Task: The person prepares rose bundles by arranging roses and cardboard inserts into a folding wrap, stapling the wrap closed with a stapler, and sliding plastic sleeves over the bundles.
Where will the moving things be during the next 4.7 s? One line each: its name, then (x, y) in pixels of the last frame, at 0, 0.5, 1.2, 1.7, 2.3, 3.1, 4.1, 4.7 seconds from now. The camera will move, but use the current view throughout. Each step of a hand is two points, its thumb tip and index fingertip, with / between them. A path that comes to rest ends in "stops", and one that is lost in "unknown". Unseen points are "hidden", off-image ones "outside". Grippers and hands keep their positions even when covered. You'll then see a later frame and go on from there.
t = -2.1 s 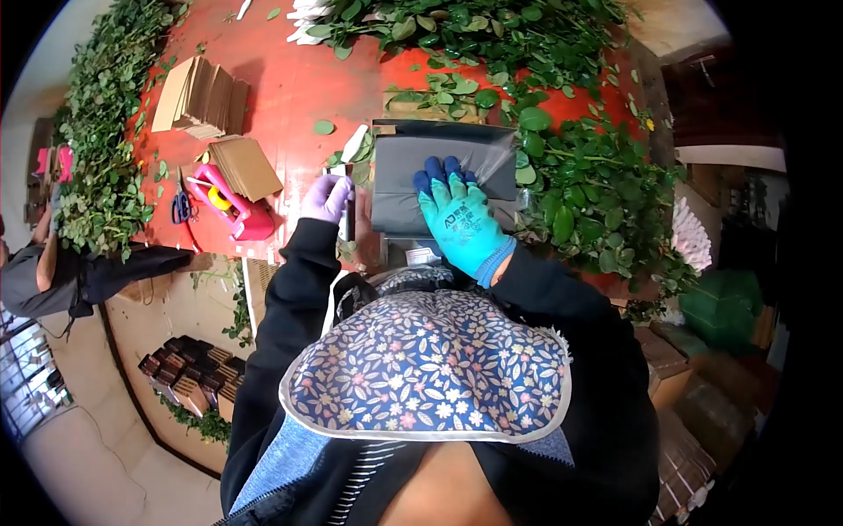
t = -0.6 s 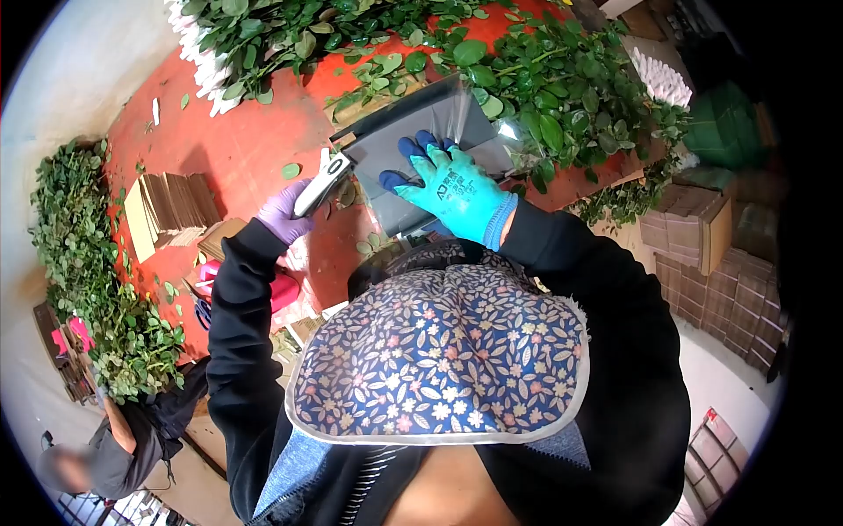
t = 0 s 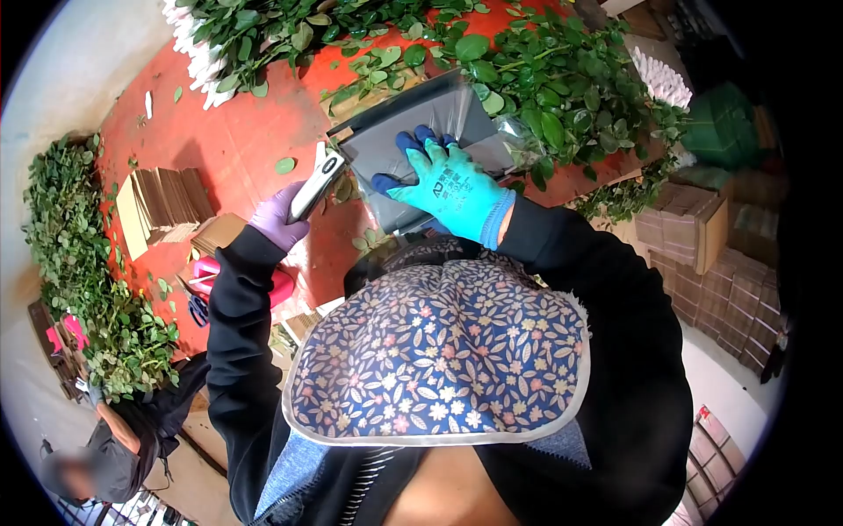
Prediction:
silver stapler: (317, 184) (337, 175) (341, 194) (347, 197) (353, 191) (339, 248) (379, 213) (343, 208)
rose bundle in black wrap: (439, 142) (439, 141) (438, 141) (438, 142) (435, 141) (425, 145) (426, 127) (421, 131)
left hand: (303, 224)/(313, 183) (325, 209)/(331, 172) (324, 225)/(341, 190) (328, 230)/(349, 192) (334, 221)/(334, 201) (317, 270)/(317, 239) (357, 207)/(351, 206) (317, 215)/(319, 194)
right hand: (423, 188)/(380, 178) (427, 195)/(377, 174) (423, 189)/(385, 176) (427, 189)/(389, 162) (421, 187)/(391, 156) (477, 107)/(457, 98) (467, 107)/(457, 95) (470, 115)/(458, 101)

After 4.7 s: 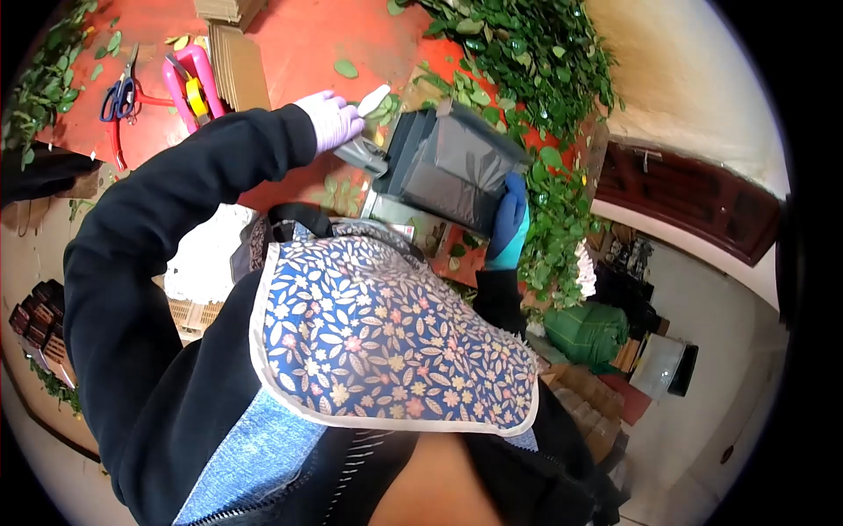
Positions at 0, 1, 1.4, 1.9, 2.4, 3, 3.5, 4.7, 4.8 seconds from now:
silver stapler: (360, 154) (363, 153) (458, 145) (436, 130) (413, 112) (417, 119) (438, 133) (507, 247) (505, 240)
rose bundle in black wrap: (465, 168) (450, 228) (476, 216) (468, 194) (459, 181) (452, 178) (462, 160) (453, 173) (451, 171)
left hand: (333, 136)/(354, 123) (357, 172)/(338, 172) (445, 181)/(458, 172) (442, 158)/(445, 148) (416, 133)/(423, 131) (421, 140)/(428, 128) (432, 118)/(436, 122) (418, 208)/(475, 139) (420, 202)/(473, 143)
right hand: (509, 196)/(508, 180) (493, 244)/(492, 228) (511, 232)/(519, 220) (511, 158)/(513, 129) (528, 223)/(532, 205) (492, 198)/(501, 181) (411, 192)/(473, 141) (487, 264)/(497, 230) (485, 256)/(494, 226)

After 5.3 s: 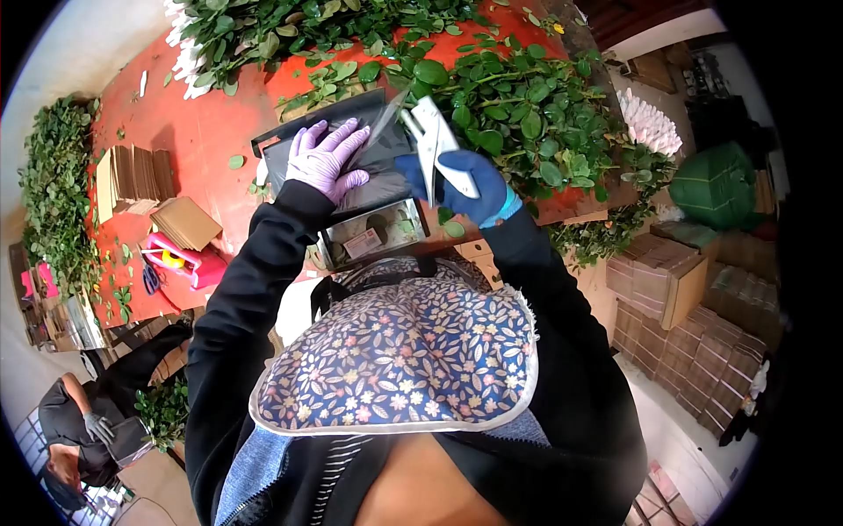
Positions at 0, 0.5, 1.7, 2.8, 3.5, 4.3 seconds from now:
silver stapler: (436, 147) (446, 156) (432, 162) (260, 259) (249, 230) (249, 230)
rose bundle in black wrap: (366, 147) (368, 157) (370, 157) (352, 172) stops
left hand: (365, 177)/(365, 129) (363, 182)/(373, 153) (368, 188)/(375, 159) (261, 240)/(255, 234) (185, 267)/(195, 270) (282, 352)/(288, 352)
right hand: (449, 155)/(415, 151) (455, 174)/(437, 147) (448, 184)/(448, 174) (442, 141)/(435, 133) (428, 148)/(421, 129) (194, 303)/(202, 308)

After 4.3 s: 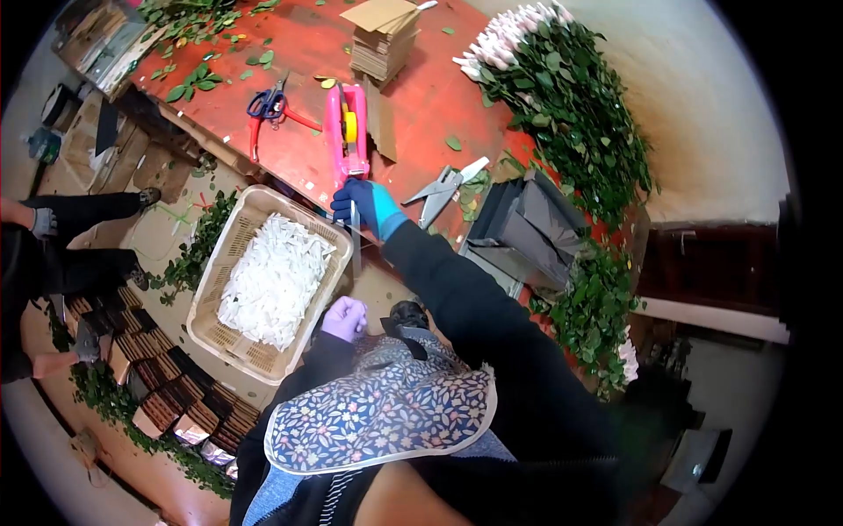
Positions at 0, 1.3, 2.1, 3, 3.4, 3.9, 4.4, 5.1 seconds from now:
rose bundle in black wrap: (543, 237) (543, 237) (543, 237) (543, 237) (543, 237) (543, 237) (543, 237) (586, 260)
strip of clear tape: hidden hidden hidden hidden hidden (403, 235) (493, 249) hidden
left hand: (360, 304)/(363, 308) (555, 308)/(554, 312) (518, 299)/(517, 303) (514, 302)/(505, 300) (387, 148)/(373, 159) (404, 273)/(408, 275) (457, 279)/(451, 253) (593, 298)/(614, 269)
right hand: (345, 179)/(338, 191) (577, 220)/(571, 213) (560, 301)/(556, 293) (575, 329)/(575, 315) (520, 325)/(512, 307) (408, 187)/(387, 192) (555, 230)/(535, 218) (632, 310)/(626, 297)

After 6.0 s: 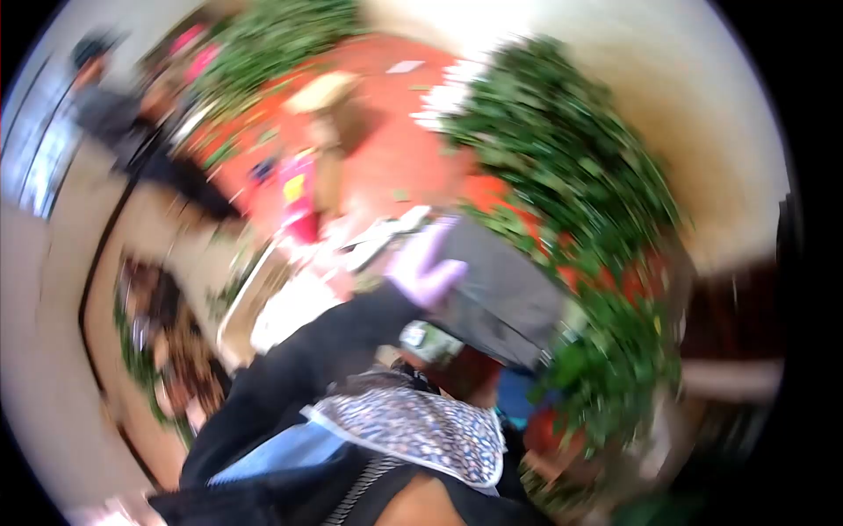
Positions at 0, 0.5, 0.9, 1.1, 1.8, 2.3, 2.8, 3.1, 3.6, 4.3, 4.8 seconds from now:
rose bundle in black wrap: (507, 296) (332, 340) (195, 381) (175, 394) (161, 432) (178, 420) (182, 418) (163, 414) (163, 414) (183, 414) (189, 411)
left hand: (458, 270)/(449, 221) (207, 436)/(152, 334) (186, 429)/(158, 402) (168, 431)/(153, 421) (162, 439)/(170, 445) (182, 422)/(192, 429) (177, 431)/(181, 435) (157, 401)/(163, 400) (155, 402)/(160, 401) (177, 421)/(182, 422) (179, 420)/(189, 426)
right hand: (550, 371)/(540, 342) (440, 319)/(417, 285) (184, 322)/(179, 316) (156, 335)/(153, 334) (139, 424)/(147, 424) (162, 415)/(159, 416) (144, 386)/(145, 378) (144, 387)/(154, 380) (149, 384)/(156, 378) stops

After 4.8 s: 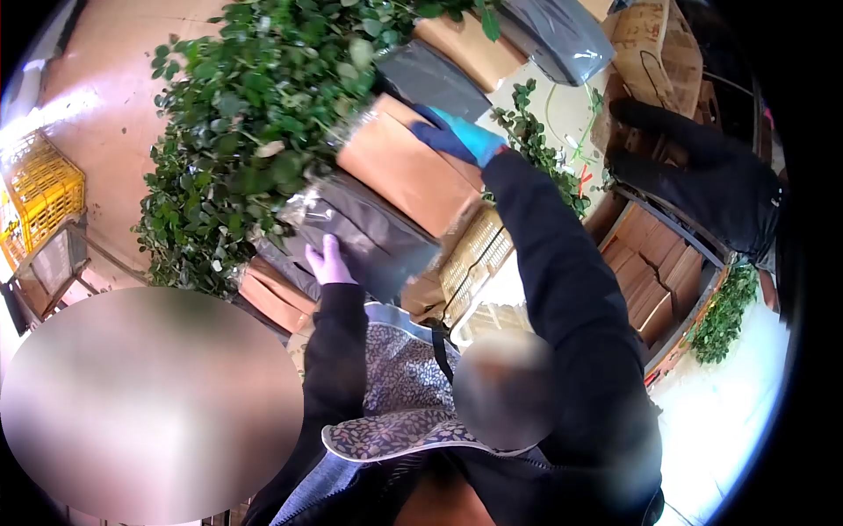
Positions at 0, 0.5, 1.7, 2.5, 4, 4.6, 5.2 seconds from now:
rose bundle in black wrap: (356, 230) (343, 212) hidden hidden hidden hidden hidden
rose bundle in brown wrap: (407, 163) (390, 150) hidden hidden hidden hidden hidden
black wrapping sheet: hidden hidden hidden hidden (493, 473) (560, 499) (554, 471)
left hand: (328, 234)/(313, 237) (355, 253)/(325, 220) (449, 367)/(446, 356) (434, 406)/(433, 399) (496, 493)/(500, 496) (550, 498)/(548, 494) (562, 487)/(560, 485)
right hand: (415, 129)/(412, 102) (409, 102)/(420, 106) (484, 453)/(488, 460) (548, 404)/(547, 401) (474, 463)/(480, 460) (560, 489)/(566, 488) (553, 473)/(559, 465)

